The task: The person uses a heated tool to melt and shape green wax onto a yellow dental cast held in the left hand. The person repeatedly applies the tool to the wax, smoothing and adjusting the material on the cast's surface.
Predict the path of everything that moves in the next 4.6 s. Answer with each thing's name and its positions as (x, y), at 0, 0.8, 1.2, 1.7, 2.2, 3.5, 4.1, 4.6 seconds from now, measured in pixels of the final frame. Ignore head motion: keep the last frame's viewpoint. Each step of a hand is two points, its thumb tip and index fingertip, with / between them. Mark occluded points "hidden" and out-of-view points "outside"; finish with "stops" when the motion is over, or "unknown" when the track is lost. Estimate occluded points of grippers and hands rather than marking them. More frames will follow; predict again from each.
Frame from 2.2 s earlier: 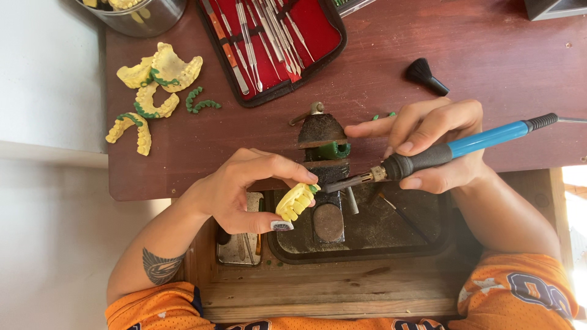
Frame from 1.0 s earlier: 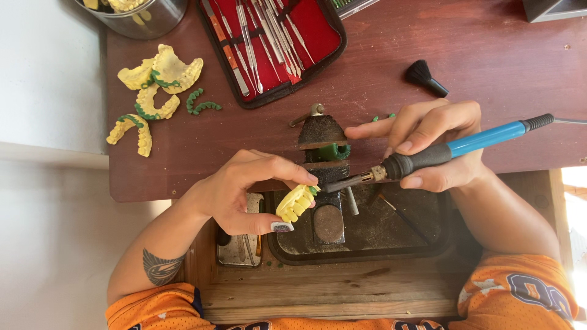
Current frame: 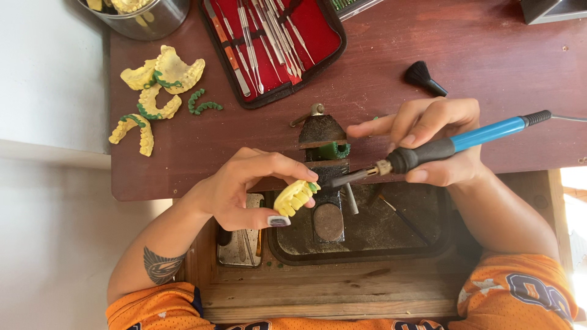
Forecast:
yellow dental cast with green wax: (294, 196) (269, 160) (272, 150) (272, 152) (285, 166) (294, 182) stops
blue-handled soldering iron: (442, 148) (470, 133) (468, 131) (468, 131) (470, 127) (435, 142) stops
left hand: (285, 216)/(313, 176) (251, 184)/(290, 143) (239, 166)/(273, 117) (250, 168)/(278, 123) (282, 183)/(289, 142) (296, 193)/(283, 170) stops
right hand: (415, 177)/(411, 147) (436, 152)/(441, 125) (432, 150)/(439, 123) (431, 151)/(438, 122) (436, 144)/(442, 119) (407, 164)/(410, 137) stops

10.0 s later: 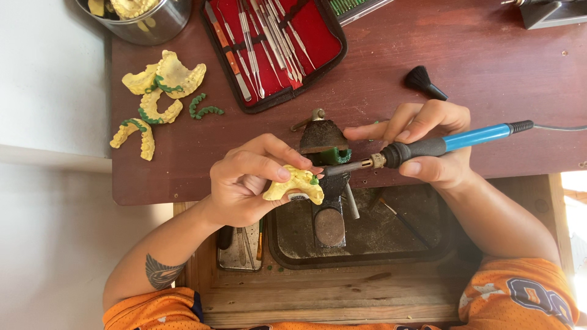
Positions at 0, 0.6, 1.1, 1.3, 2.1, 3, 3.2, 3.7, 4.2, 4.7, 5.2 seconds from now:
yellow dental cast with green wax: (295, 183) (295, 183) (294, 184) (295, 185) (293, 189) (301, 202) (301, 201) (302, 202) (301, 195) stops
blue-handled soldering iron: (434, 146) (437, 149) (436, 147) (437, 145) (447, 146) (439, 150) (439, 152) (440, 156) (467, 144) stops
left hand: (297, 196)/(287, 175) (297, 197)/(286, 176) (297, 197)/(286, 176) (294, 198)/(286, 176) (301, 210)/(283, 170) (307, 212)/(301, 195) (306, 210)/(300, 192) (308, 214)/(296, 195) (306, 208)/(293, 181) stops
right hand: (407, 169)/(410, 141) (410, 173)/(409, 146) (408, 169)/(411, 142) (411, 167)/(410, 140) (422, 167)/(423, 139) (411, 171)/(411, 145) (408, 172)/(410, 146) (408, 178)/(410, 152) (431, 163)/(441, 136) stops

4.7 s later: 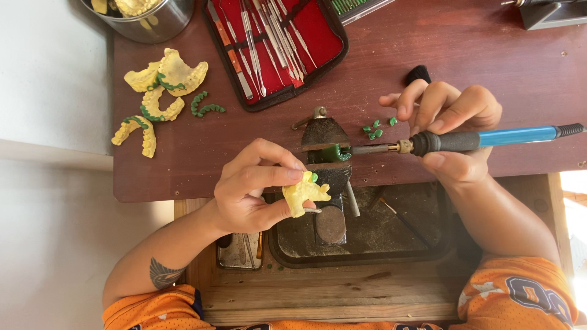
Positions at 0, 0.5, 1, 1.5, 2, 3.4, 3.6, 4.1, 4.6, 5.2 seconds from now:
blue-handled soldering iron: (467, 141) (466, 140) (439, 151) stops
right hand: (430, 158)/(443, 131) (430, 157)/(442, 131) (407, 174)/(410, 149) stops

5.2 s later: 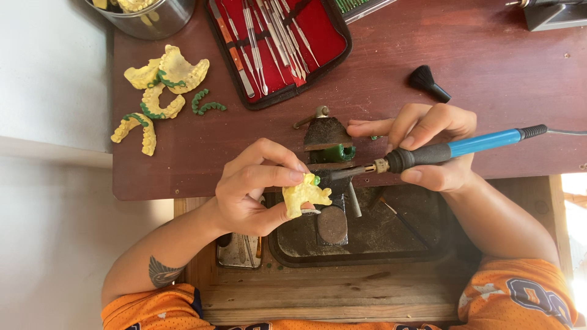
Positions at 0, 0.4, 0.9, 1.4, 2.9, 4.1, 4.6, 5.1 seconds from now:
yellow dental cast with green wax: (305, 193) (304, 194) (304, 193) (304, 193) (260, 126) (275, 139) (285, 171) (297, 171)
blue-handled soldering iron: (439, 153) (440, 152) (440, 152) (440, 151) (480, 143) (482, 103) (488, 118) (476, 124)
left hand: (307, 204)/(297, 178) (308, 204)/(296, 180) (307, 203)/(297, 179) (307, 203)/(297, 179) (252, 144)/(268, 108) (276, 150)/(279, 122) (268, 199)/(288, 125) (297, 204)/(297, 123)
right hand: (407, 173)/(410, 150) (407, 172)/(411, 149) (407, 172)/(411, 149) (407, 173)/(410, 148) (450, 164)/(449, 136) (443, 117)/(450, 96) (450, 138)/(451, 113) (439, 145)/(442, 117)

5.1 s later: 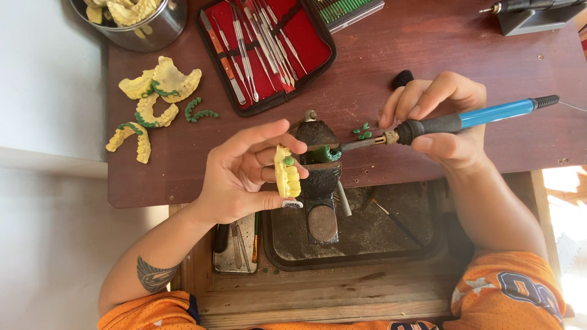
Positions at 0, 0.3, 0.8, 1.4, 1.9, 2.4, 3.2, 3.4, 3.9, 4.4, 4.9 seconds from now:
yellow dental cast with green wax: (286, 172) (278, 185) (291, 186) (289, 194) (290, 191) (290, 191) (287, 192) (286, 190) (286, 192) (287, 199) (288, 199)
blue-handled soldering iron: (450, 123) (448, 123) (447, 123) (447, 123) (446, 122) (446, 121) (446, 121) (446, 121) (452, 123) (417, 156) (417, 158)
left hand: (288, 204)/(285, 127) (291, 213)/(298, 172) (292, 209)/(299, 180) (289, 210)/(294, 185) (291, 208)/(287, 181) (289, 209)/(286, 180) (285, 210)/(285, 180) (284, 209)/(283, 179) (285, 209)/(277, 182) (298, 214)/(285, 195) (299, 212)/(286, 197)
right hand: (418, 143)/(420, 117) (417, 144)/(419, 118) (416, 143)/(418, 117) (415, 143)/(418, 117) (415, 142)/(417, 117) (414, 142)/(418, 117) (413, 141)/(415, 116) (413, 140)/(416, 116) (422, 142)/(422, 117) (393, 184)/(391, 156) (393, 186)/(391, 157)

